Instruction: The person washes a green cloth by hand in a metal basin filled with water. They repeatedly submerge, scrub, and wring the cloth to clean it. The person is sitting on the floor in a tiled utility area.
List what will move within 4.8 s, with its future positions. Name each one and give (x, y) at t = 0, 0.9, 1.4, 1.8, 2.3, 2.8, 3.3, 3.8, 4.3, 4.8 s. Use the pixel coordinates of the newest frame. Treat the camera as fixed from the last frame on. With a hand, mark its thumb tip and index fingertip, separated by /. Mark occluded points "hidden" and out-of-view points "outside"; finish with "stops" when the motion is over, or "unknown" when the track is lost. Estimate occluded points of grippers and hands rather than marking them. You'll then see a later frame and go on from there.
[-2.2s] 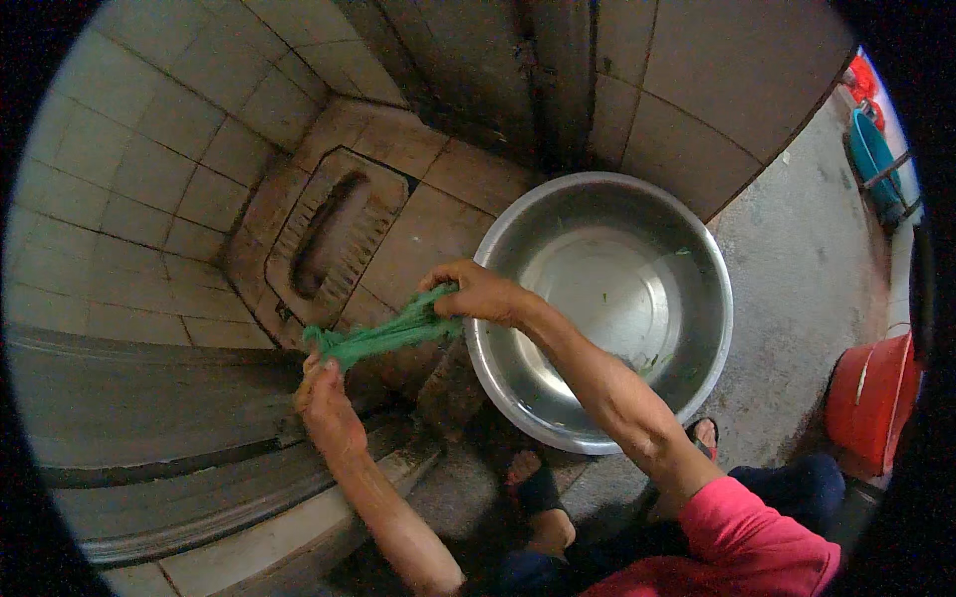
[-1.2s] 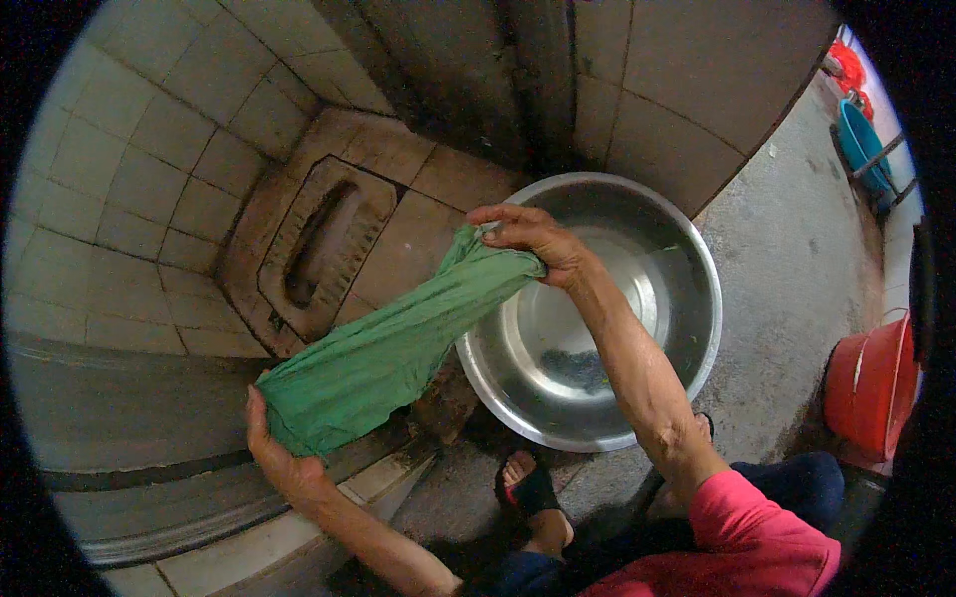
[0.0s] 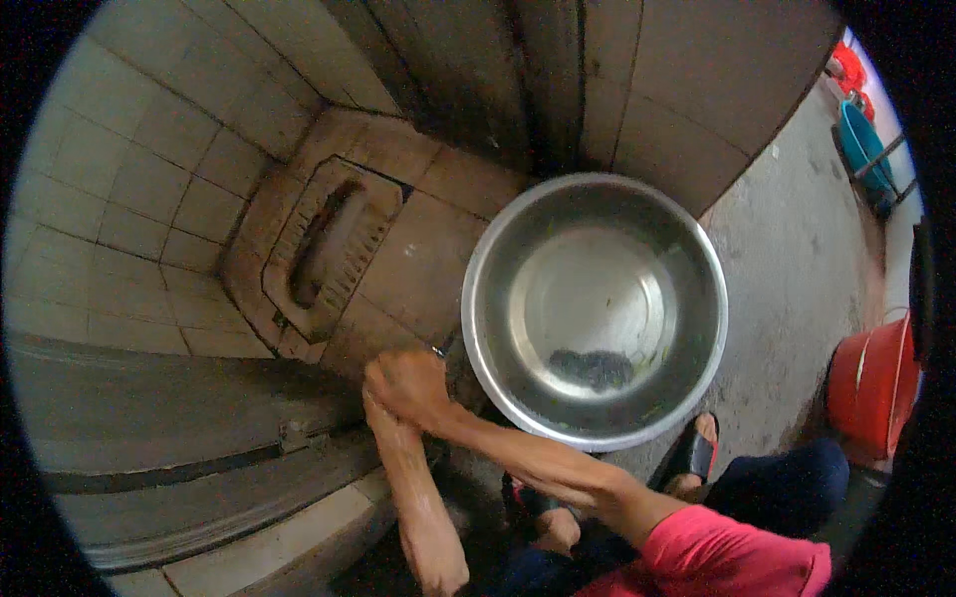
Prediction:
green cloth: (463, 317) (731, 276) (863, 254) (860, 301) (854, 266) (840, 290) (838, 287) hidden (696, 214) (435, 318)
left hand: (374, 366)/(384, 347) (739, 165)/(725, 176) (871, 186)/(862, 203) (867, 260)/(846, 207) (856, 271)/(848, 210) (830, 242)/(829, 199) (783, 45)/outside unknown
right hand: (365, 382)/(377, 375) (781, 278)/(783, 267) (844, 311)/(863, 279) (877, 278)/(864, 280) (846, 301)/(847, 300) (872, 286)/(857, 282) (876, 311)/(863, 303) (828, 297)/(844, 248) (851, 194)/(797, 202) (544, 278)/(537, 265)

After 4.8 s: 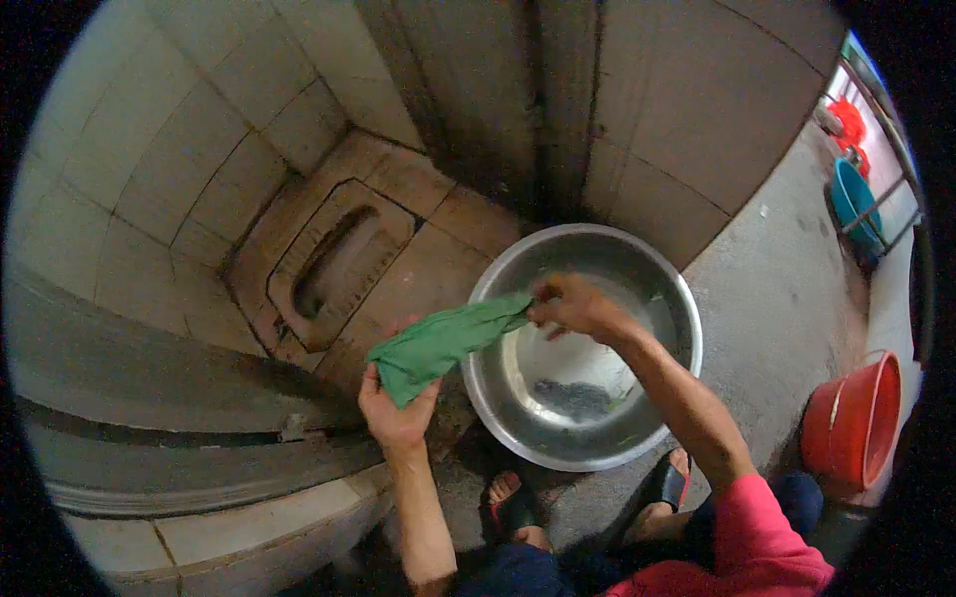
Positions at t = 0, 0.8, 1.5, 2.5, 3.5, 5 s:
green cloth: (438, 342) (364, 340) hidden (402, 381) (388, 373) (383, 351)
left hand: (375, 361)/(391, 325) (324, 334)/(342, 311) (382, 378)/(395, 364) (375, 374)/(387, 374) (367, 373)/(384, 353) (360, 341)/(360, 341)
right hand: (533, 316)/(528, 307) (407, 325)/(399, 314) (366, 387)/(371, 377) (403, 388)/(400, 369) (485, 349)/(489, 344) (402, 328)/(407, 324)

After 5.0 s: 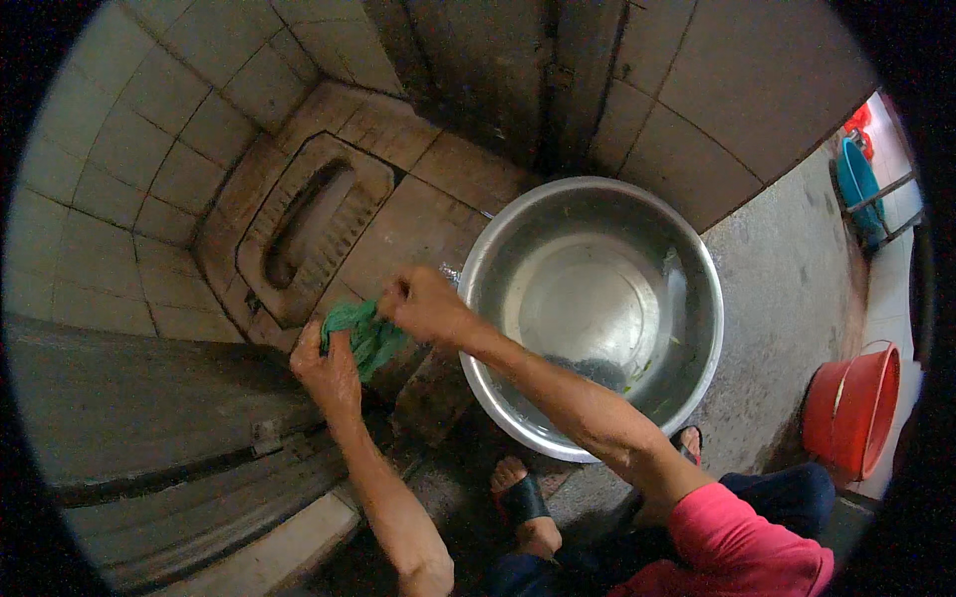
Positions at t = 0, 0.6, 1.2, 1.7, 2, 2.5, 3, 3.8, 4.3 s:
green cloth: (363, 334) (334, 303) (334, 255) (335, 310) (380, 251) (381, 304) (345, 303) (320, 249) (386, 300)
left hand: (334, 324)/(334, 322) (297, 340)/(309, 329) (257, 331)/(278, 315) (240, 344)/(243, 326) (316, 322)/(305, 335) (335, 337)/(312, 311) (297, 313)/(316, 287) (336, 306)/(348, 293) (337, 312)/(357, 283)
right hand: (383, 306)/(390, 300) (379, 264)/(378, 255) (340, 109)/(354, 108) (348, 248)/(345, 254) (365, 130)/(363, 123) (296, 170)/(295, 160) (584, 249)/(587, 252) (316, 208)/(327, 223) (419, 271)/(436, 259)

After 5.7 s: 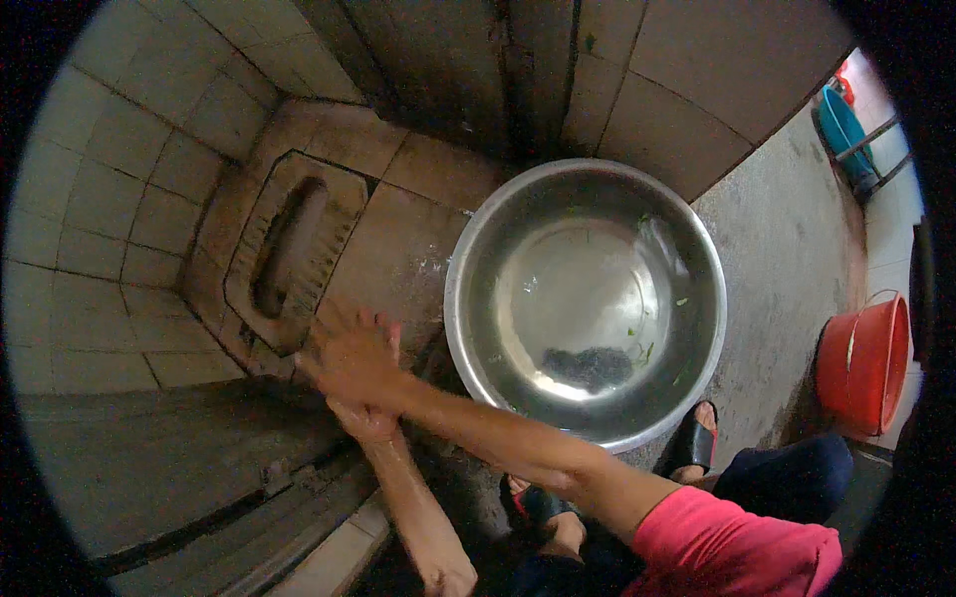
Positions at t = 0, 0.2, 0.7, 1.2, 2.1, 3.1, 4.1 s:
green cloth: hidden hidden (313, 379) (429, 357) (616, 308) (737, 404) hidden
large metal basin: (586, 306) (586, 306) (586, 306) (586, 306) (588, 308) (697, 403) hidden
left hand: (313, 375)/(331, 335) (304, 396)/(318, 351) (276, 369)/(301, 333) (275, 374)/(299, 343) (430, 322)/(420, 317) (529, 430)/(513, 427) unknown
right hand: (302, 366)/(311, 314) (285, 382)/(292, 329) (286, 418)/(286, 379) (268, 386)/(278, 382) (707, 272)/(715, 271) (795, 354)/(791, 394) unknown

